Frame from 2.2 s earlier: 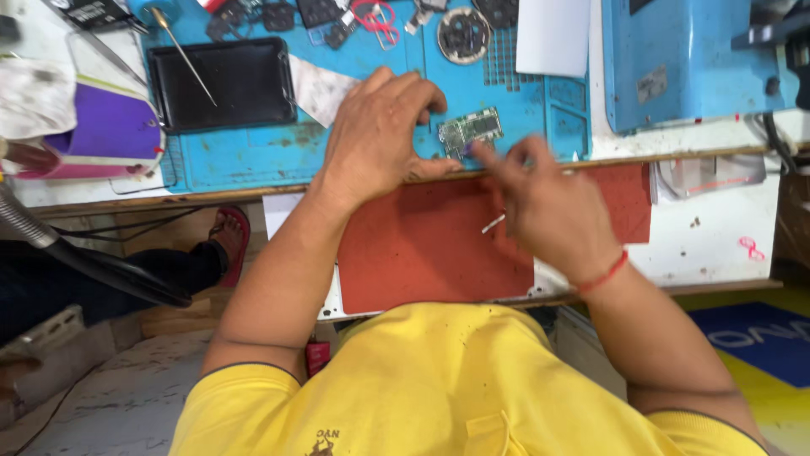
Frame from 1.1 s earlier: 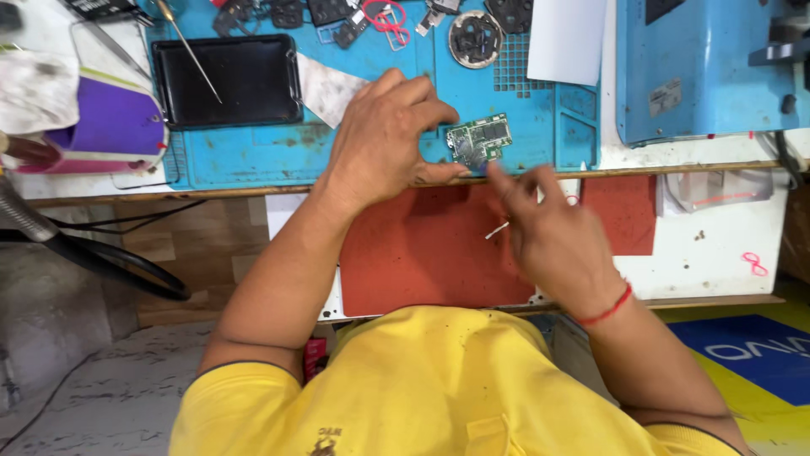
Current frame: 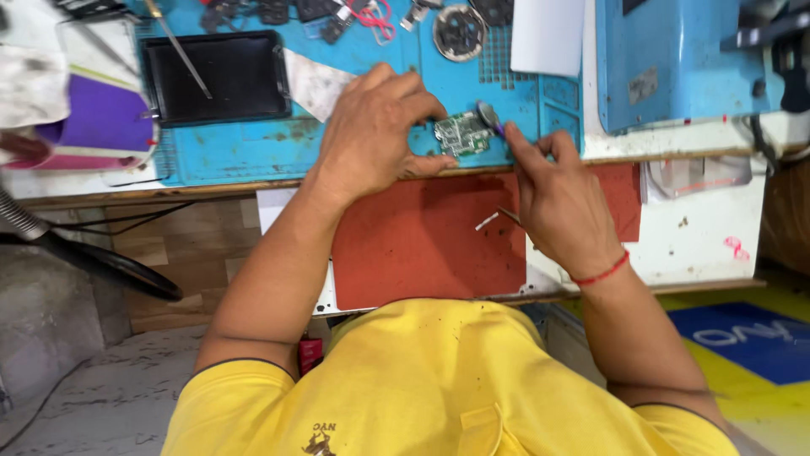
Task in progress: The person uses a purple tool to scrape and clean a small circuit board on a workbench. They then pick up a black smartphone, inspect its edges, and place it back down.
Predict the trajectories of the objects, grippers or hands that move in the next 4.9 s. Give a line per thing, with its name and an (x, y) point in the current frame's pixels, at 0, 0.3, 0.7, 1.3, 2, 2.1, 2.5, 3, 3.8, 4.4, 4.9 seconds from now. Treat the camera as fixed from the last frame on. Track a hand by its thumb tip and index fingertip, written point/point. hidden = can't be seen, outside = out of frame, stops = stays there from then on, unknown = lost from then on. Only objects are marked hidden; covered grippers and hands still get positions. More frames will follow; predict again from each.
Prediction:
purple toothbrush: (504, 132) (495, 149) (498, 154) (490, 148) (502, 124) (488, 152) (501, 139) (511, 156) (460, 170) (496, 132) (484, 125)
left hand: (451, 173)/(440, 124) (446, 170)/(430, 120) (442, 173)/(425, 126) (447, 165)/(431, 117) (449, 161)/(438, 118) (450, 153)/(438, 107) (444, 156)/(433, 112) (443, 158)/(431, 111) (438, 162)/(425, 113) (438, 166)/(424, 119) (438, 159)/(424, 113)
right hand: (527, 199)/(508, 156) (499, 186)/(489, 140) (509, 189)/(508, 154) (498, 191)/(490, 144) (502, 182)/(494, 141) (501, 179)/(490, 134) (515, 197)/(506, 160) (514, 187)/(509, 150) (495, 200)/(474, 157) (507, 193)/(488, 151) (501, 198)/(486, 153)

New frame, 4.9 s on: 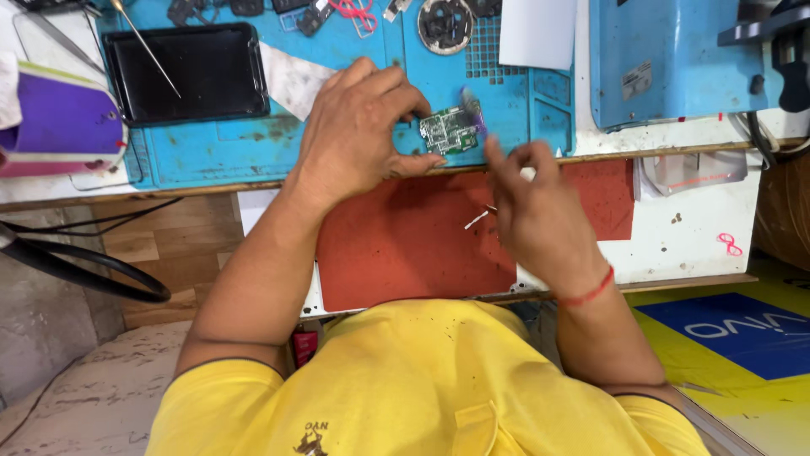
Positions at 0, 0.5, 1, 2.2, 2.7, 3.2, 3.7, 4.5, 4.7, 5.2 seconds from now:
purple toothbrush: (483, 133) (477, 164) (457, 175) (479, 161) (498, 146) (491, 145) (481, 167) (452, 151) (493, 156) (492, 138)
left hand: (436, 167)/(421, 120) (435, 179)/(420, 132) (432, 178)/(419, 133) (444, 172)/(435, 104) (443, 170)/(433, 112) (442, 170)/(431, 116) (439, 169)/(429, 110) (439, 166)/(429, 100) (437, 172)/(428, 111) (436, 176)/(423, 124)
right hand: (502, 208)/(487, 162) (512, 210)/(491, 163) (494, 226)/(471, 179) (506, 201)/(492, 160) (507, 202)/(489, 158) (506, 207)/(490, 165) (502, 211)/(482, 163) (483, 216)/(467, 170) (492, 217)/(478, 171) (507, 201)/(488, 162)

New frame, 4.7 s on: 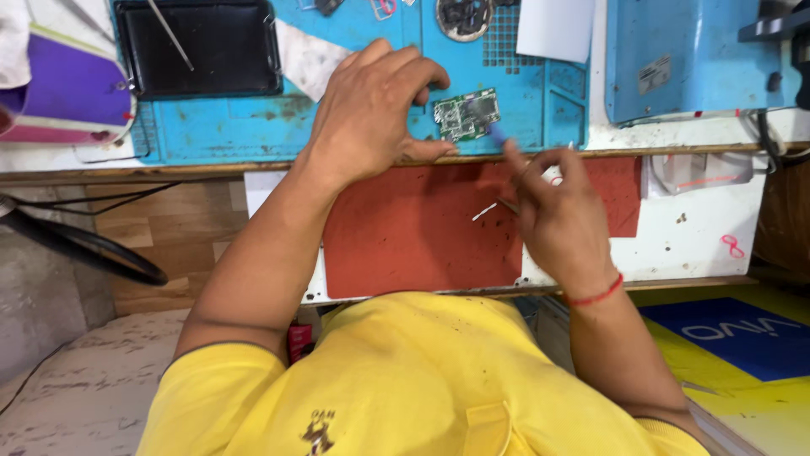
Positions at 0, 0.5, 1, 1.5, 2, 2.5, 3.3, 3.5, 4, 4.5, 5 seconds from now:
purple toothbrush: (500, 137) (498, 118) (488, 146) (488, 153) (508, 144) (496, 133) (518, 139) (500, 130) (493, 110) (498, 137) (507, 110)
right hand: (498, 200)/(484, 151) (512, 183)/(494, 143) (510, 192)/(489, 147) (530, 191)/(509, 141) (528, 169)/(498, 130) (551, 162)/(514, 132) (552, 162)/(514, 135) (546, 164)/(514, 135) (545, 153)/(518, 124) (527, 182)/(504, 145) (516, 181)/(495, 133)

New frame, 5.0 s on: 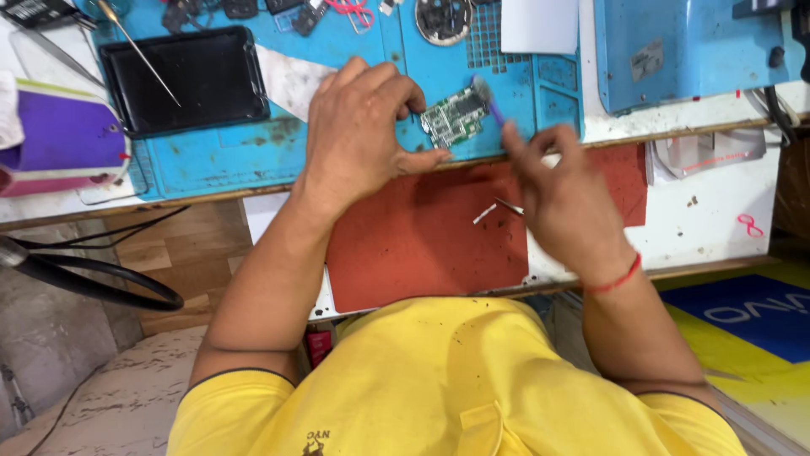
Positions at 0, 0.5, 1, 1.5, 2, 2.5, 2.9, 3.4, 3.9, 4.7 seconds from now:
purple toothbrush: (499, 118) (477, 141) (485, 118) (493, 128) (467, 165) (475, 163) (472, 157) (478, 146) (486, 129) (459, 158)
left hand: (443, 159)/(415, 117) (444, 157)/(415, 116) (442, 162)/(413, 122) (443, 164)/(413, 121) (440, 161)/(412, 119) (441, 160)/(410, 99) (442, 165)/(413, 97) (442, 161)/(417, 113) (436, 161)/(411, 119) (440, 158)/(418, 116)
right hand: (514, 189)/(487, 143) (520, 188)/(486, 142) (509, 193)/(484, 150) (513, 189)/(490, 144) (512, 198)/(489, 153) (499, 200)/(479, 159) (492, 206)/(471, 164) (505, 186)/(479, 142) (516, 193)/(493, 150) (510, 191)/(480, 142)

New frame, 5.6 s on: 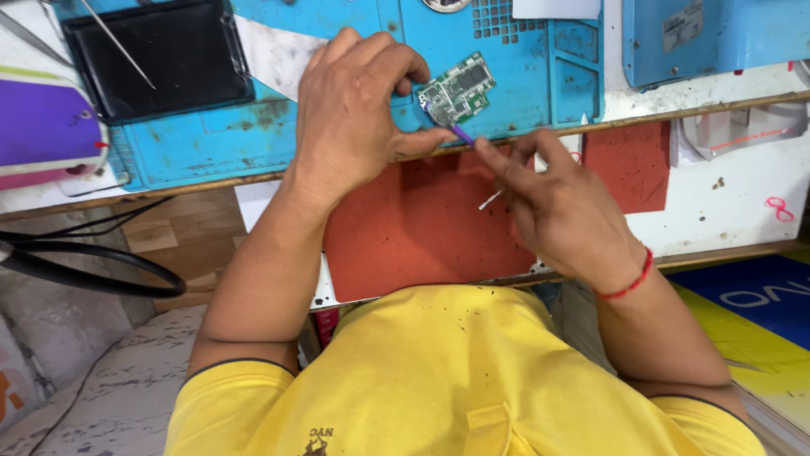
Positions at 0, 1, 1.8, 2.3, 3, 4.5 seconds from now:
purple toothbrush: (466, 137) (494, 105) (471, 118) (465, 111) (499, 65) (470, 126)
small green circuit board: (456, 90) (458, 92) (439, 86) (444, 88) (445, 78) (453, 89)
right hand: (521, 172)/(491, 126) (521, 171)/(500, 124) (510, 171)/(484, 123) (504, 166)/(484, 115) (518, 153)/(498, 103) (510, 164)/(490, 118)

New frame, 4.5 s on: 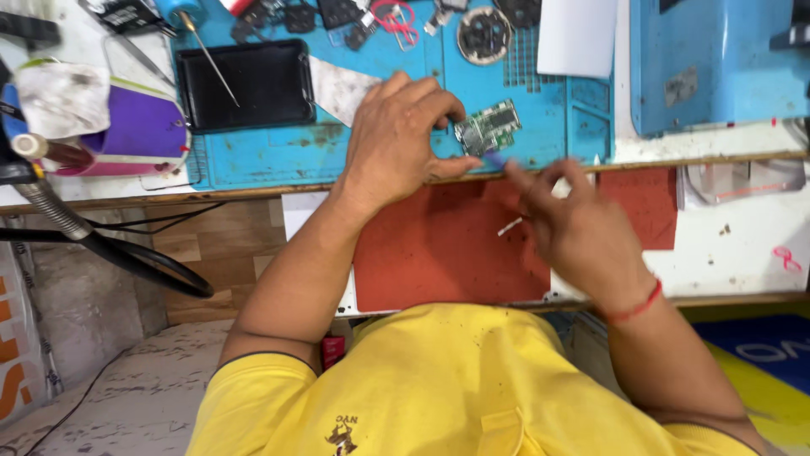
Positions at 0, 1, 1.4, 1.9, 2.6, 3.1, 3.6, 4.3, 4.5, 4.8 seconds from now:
purple toothbrush: (499, 161) (538, 146) (527, 159) (506, 156) (497, 144) (494, 173) (472, 140) (507, 138) (500, 145) (509, 126)
small green circuit board: (487, 128) (486, 124) (485, 129) (481, 123) (478, 128) (483, 130) (478, 122) (474, 129) stops
left hand: (471, 166)/(453, 120) (470, 158)/(454, 116) (468, 159)/(450, 116) (459, 165)/(450, 121) (460, 162)/(447, 116) (459, 160)/(445, 118) (463, 156)/(443, 100) (453, 165)/(439, 124) stops
right hand: (532, 197)/(517, 156) (550, 185)/(541, 146) (538, 195)/(530, 153) (538, 201)/(514, 163) (528, 191)/(511, 158) (520, 199)/(496, 161) (506, 200)/(487, 160) (524, 193)/(502, 153) (526, 195)/(509, 156) (521, 196)/(499, 157)

